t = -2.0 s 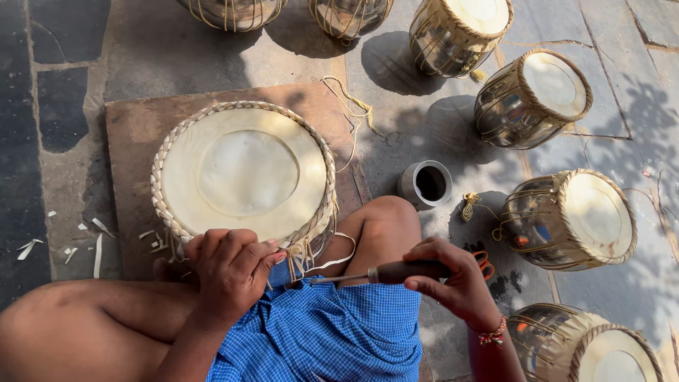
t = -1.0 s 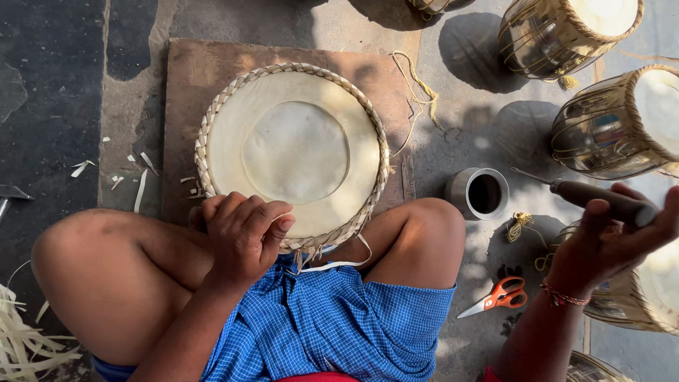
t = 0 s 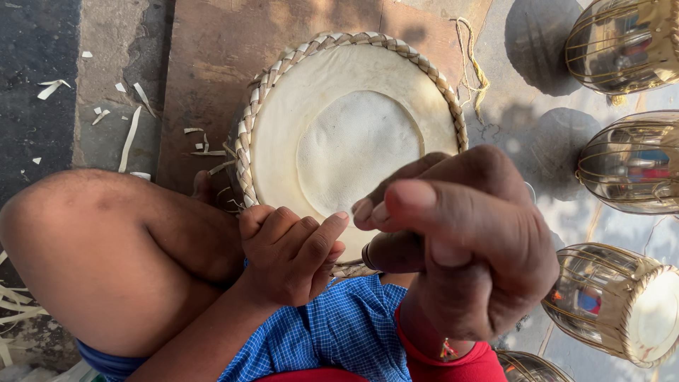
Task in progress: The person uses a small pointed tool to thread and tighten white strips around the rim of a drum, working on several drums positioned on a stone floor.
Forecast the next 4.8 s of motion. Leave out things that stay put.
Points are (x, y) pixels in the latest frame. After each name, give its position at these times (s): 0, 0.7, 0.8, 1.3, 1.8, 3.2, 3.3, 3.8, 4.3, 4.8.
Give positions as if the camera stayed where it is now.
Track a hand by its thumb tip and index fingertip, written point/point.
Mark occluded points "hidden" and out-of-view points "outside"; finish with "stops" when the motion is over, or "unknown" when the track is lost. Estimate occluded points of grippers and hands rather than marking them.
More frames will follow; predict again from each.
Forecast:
wooden-handled awl: hidden (356, 277) (358, 281) (391, 318) (393, 291) stops
large drum with braided rim: (352, 154) (370, 172) (369, 181) (382, 222) stops
long white lacing strip: (355, 271) (355, 271) (355, 271) (355, 271) (346, 269) (293, 301) (288, 301) (265, 358) (323, 302) (277, 381)
left hand: (340, 242)/(343, 209) (331, 238)/(331, 207) (330, 242)/(333, 228) (324, 299)/(328, 283) (335, 287)/(323, 292) (277, 359)/(271, 358) (266, 352)/(262, 352) (310, 372)/(327, 329) (345, 374)/(346, 345) (333, 353)/(330, 351)
right hand: (489, 219)/(398, 175) (333, 171)/(322, 178) (338, 187)/(334, 209) (401, 208)/(384, 174) (395, 269)/(395, 231) (445, 368)/(437, 357) (444, 357)/(436, 347) outside/(358, 372) (350, 321)/(351, 313) (363, 340)/(358, 338)

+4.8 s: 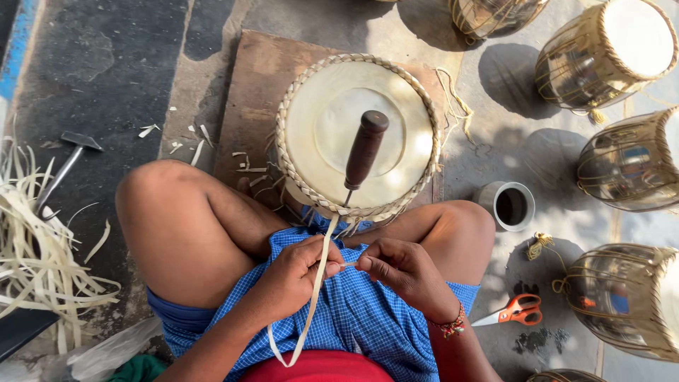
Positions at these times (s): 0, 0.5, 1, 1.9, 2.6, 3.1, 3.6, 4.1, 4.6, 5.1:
wooden-handled awl: (363, 157) (363, 157) (363, 157) (363, 157) (363, 157) (365, 159) (374, 168) (373, 163) (370, 162) (497, 76)
long white lacing strip: (297, 345) (317, 346) (317, 350) (301, 333) (302, 331) (307, 329) (305, 318) (306, 314) (305, 317) (314, 300)
left hand: (339, 267)/(337, 267) (360, 283)/(355, 266) (344, 262)/(344, 254) (335, 232)/(336, 230) (334, 231)/(334, 230) (335, 232)/(334, 227) (335, 228)/(329, 228) (335, 235)/(331, 226) (334, 224)/(333, 213) (341, 229)/(358, 223)
right hand: (364, 259)/(362, 267) (354, 273)/(361, 272) (351, 257)/(362, 252) (351, 241)/(354, 225) (361, 231)/(368, 228) (373, 165)/(411, 122) (389, 140)/(378, 132) (382, 140)/(372, 132) (379, 142)/(366, 126) (545, 65)/(504, 23)

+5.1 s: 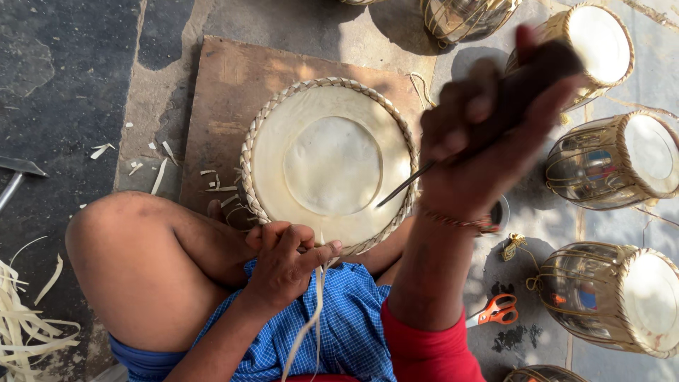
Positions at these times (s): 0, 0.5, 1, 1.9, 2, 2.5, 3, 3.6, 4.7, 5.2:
wooden-handled awl: (488, 119) (372, 286) (368, 286) (368, 286) (368, 286) (368, 286) (368, 286) (400, 281) (590, 214) (407, 154)
large drum with braided rim: (331, 167) (333, 160) (335, 161) (334, 163) (336, 161) (335, 159) (342, 160) (345, 166) (352, 161) (326, 152)
long white lacing strip: (302, 334) (319, 336) (318, 333) (384, 140) (467, 171) (396, 347) (413, 171) (406, 183) stops
left hand: (326, 255)/(343, 249) (330, 243)/(322, 229) (326, 242)/(322, 231) (324, 244)/(327, 230) (325, 250)/(326, 235) (330, 247)/(324, 244) (336, 248)/(331, 238) (336, 250)/(330, 240) (337, 242)/(330, 232) (342, 216)/(331, 213)
right hand: (535, 101)/(488, 52) (357, 300)/(343, 274) (335, 246)/(340, 227) (355, 222)/(368, 213) (408, 189)/(409, 182) (334, 227)/(340, 223) (396, 227)/(395, 243) (346, 288)/(352, 269) (583, 223)/(621, 215) (475, 152)/(474, 121)

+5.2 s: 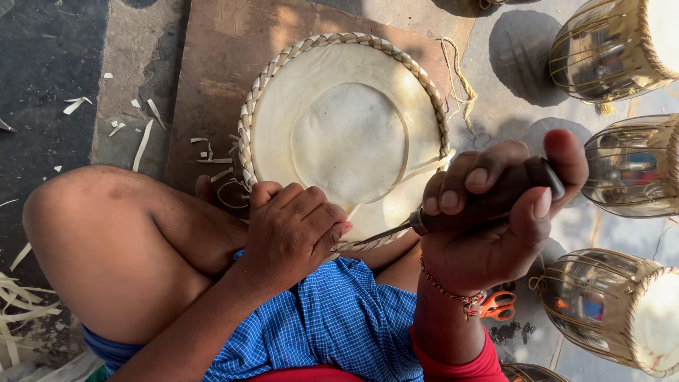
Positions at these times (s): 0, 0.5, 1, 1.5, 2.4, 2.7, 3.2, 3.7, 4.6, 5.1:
wooden-handled awl: (472, 205) (391, 201) (358, 189) (362, 220) (361, 187) (371, 186) (367, 173) (371, 172) (368, 169) (363, 168)
large drum with braided rim: (344, 141) (345, 143) (349, 144) (355, 154) (360, 147) stops
left hand: (352, 223)/(339, 217) (334, 204)/(339, 183) (318, 197)/(321, 181) (329, 210)/(329, 200) (331, 274)/(333, 274) (326, 266)/(323, 260) (328, 266)/(324, 269) (329, 266)/(324, 271) (329, 265)/(324, 266) (333, 273)/(334, 264)
right hand: (550, 199)/(553, 151) (444, 150)/(427, 131) (371, 113)/(356, 138) (405, 176)/(398, 204) (362, 215)/(398, 149) (364, 222)/(405, 172) (374, 183)/(369, 160) (377, 177)/(374, 163) (363, 158)/(375, 147) (347, 296)/(344, 295)

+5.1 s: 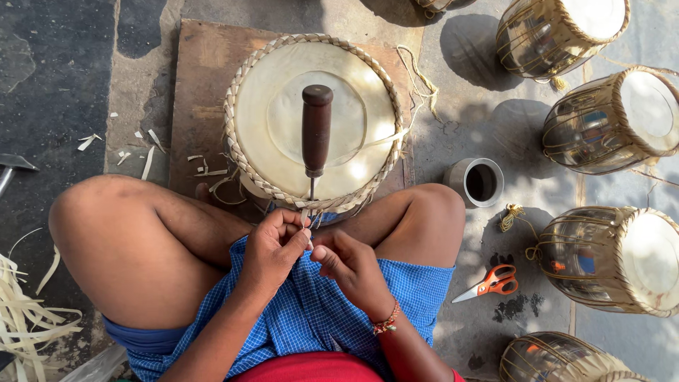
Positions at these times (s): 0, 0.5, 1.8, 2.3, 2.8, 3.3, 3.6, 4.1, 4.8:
wooden-handled awl: (315, 137) (315, 137) (308, 143) (306, 139) (306, 139) (306, 139) (306, 139) (301, 128) (367, 141)
left hand: (307, 233)/(308, 226) (305, 231)/(293, 230) (299, 223)/(287, 220) (306, 219)/(291, 221) (306, 219)/(293, 219) (305, 232)/(290, 210) (313, 225)/(317, 199) (314, 220)/(318, 209) (335, 209)/(320, 201)
right hand: (319, 245)/(320, 251) (312, 236)/(318, 232) (291, 107)/(292, 74) (320, 186)/(348, 156) (313, 220)/(315, 212) (322, 218)/(327, 214) (326, 217)/(331, 213) (263, 110)/(302, 58) (362, 110)/(371, 73)

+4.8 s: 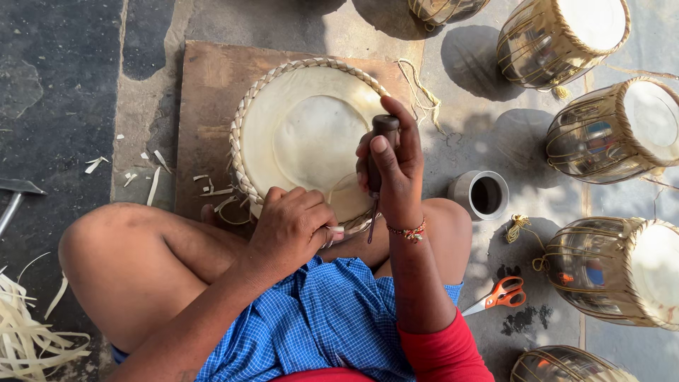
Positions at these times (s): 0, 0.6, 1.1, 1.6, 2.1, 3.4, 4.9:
wooden-handled awl: (380, 164) (375, 161) (375, 157) (440, 190) (383, 169) (369, 296) (360, 308)
long white lacing strip: (339, 187) (339, 187) (339, 187) (339, 187) (339, 187) (339, 187) (385, 242)
left hand: (345, 232)/(329, 223) (351, 213)/(334, 208) (354, 181)/(343, 179) (326, 257)/(310, 224) (329, 240)/(311, 225) (327, 235)/(314, 221) (352, 214)/(363, 201)
right hand: (381, 138)/(390, 98) (372, 147)/(376, 111) (374, 136)/(375, 104) (504, 157)/(495, 134) (434, 154)/(417, 134) (365, 321)/(373, 280) (413, 247)/(382, 240)

